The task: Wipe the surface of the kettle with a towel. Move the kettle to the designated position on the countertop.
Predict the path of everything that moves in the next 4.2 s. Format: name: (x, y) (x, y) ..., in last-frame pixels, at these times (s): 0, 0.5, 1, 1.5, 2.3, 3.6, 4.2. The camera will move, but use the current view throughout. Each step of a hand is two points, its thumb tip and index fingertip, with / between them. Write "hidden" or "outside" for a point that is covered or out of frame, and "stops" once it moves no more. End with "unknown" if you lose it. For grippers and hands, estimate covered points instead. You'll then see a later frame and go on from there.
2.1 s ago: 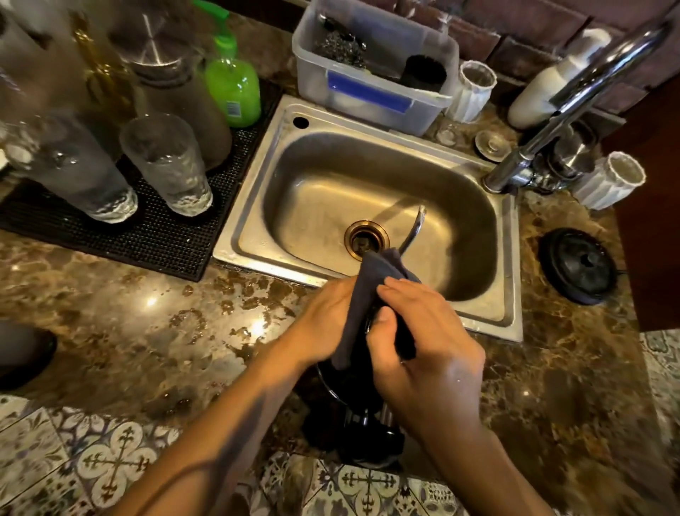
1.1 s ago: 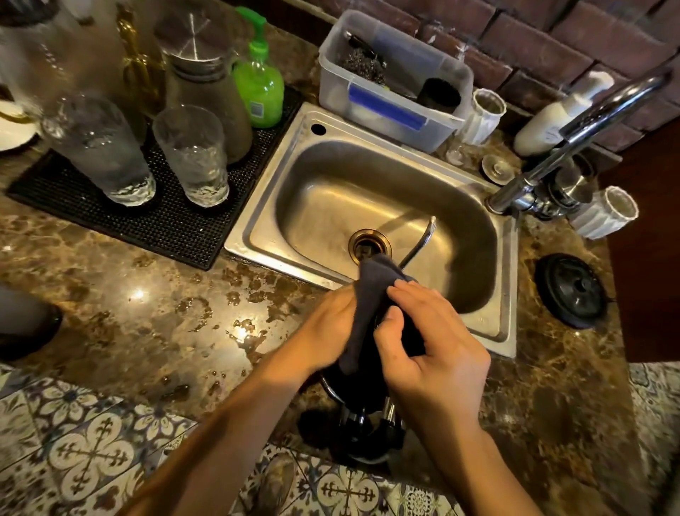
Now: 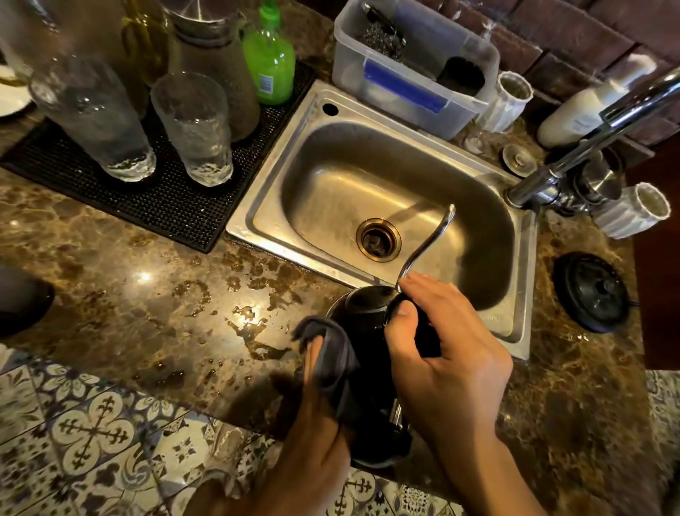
black gooseneck kettle: (377, 356) (370, 360) (380, 350) (365, 347) (375, 341) stops
dark gray towel: (333, 362) (396, 283) (342, 345) (404, 202) outside outside (628, 492)
left hand: (370, 398)/(376, 351) (394, 277)/(393, 303) (379, 396)/(371, 348) (385, 173)/(426, 197) outside/(646, 205) (624, 442)/(633, 438) (555, 505)/(558, 494)
right hand: (411, 303)/(410, 279) (411, 301)/(410, 279) (413, 304)/(407, 282) (416, 290)/(410, 272) outside outside outside/(612, 514)

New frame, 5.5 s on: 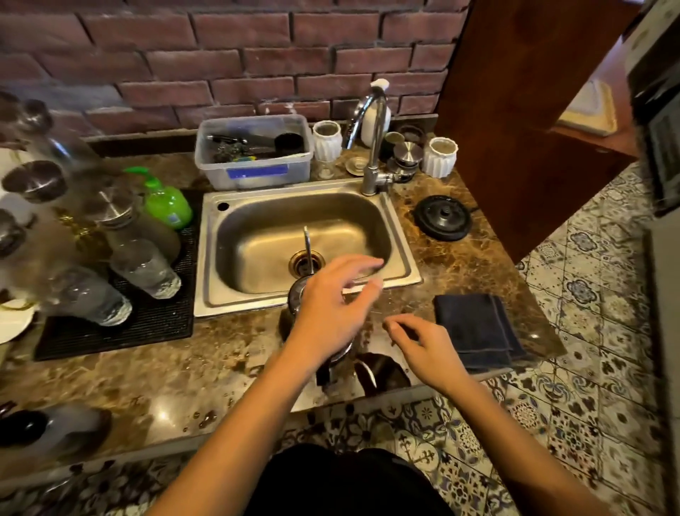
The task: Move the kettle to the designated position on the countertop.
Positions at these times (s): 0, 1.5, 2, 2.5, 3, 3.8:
black gooseneck kettle: (303, 314) (331, 307) (381, 271) (446, 241) (489, 214) (463, 196)
left hand: (379, 279)/(386, 262) (273, 315)/(299, 322) (318, 283)/(341, 290) (397, 254)/(413, 260) (446, 223)/(458, 232) (431, 197)/(440, 209)
right hand: (391, 324)/(382, 321) (335, 326)/(323, 346) (407, 282)/(384, 294) (494, 241)/(471, 258) (541, 206)/(519, 228) (501, 183)/(485, 202)

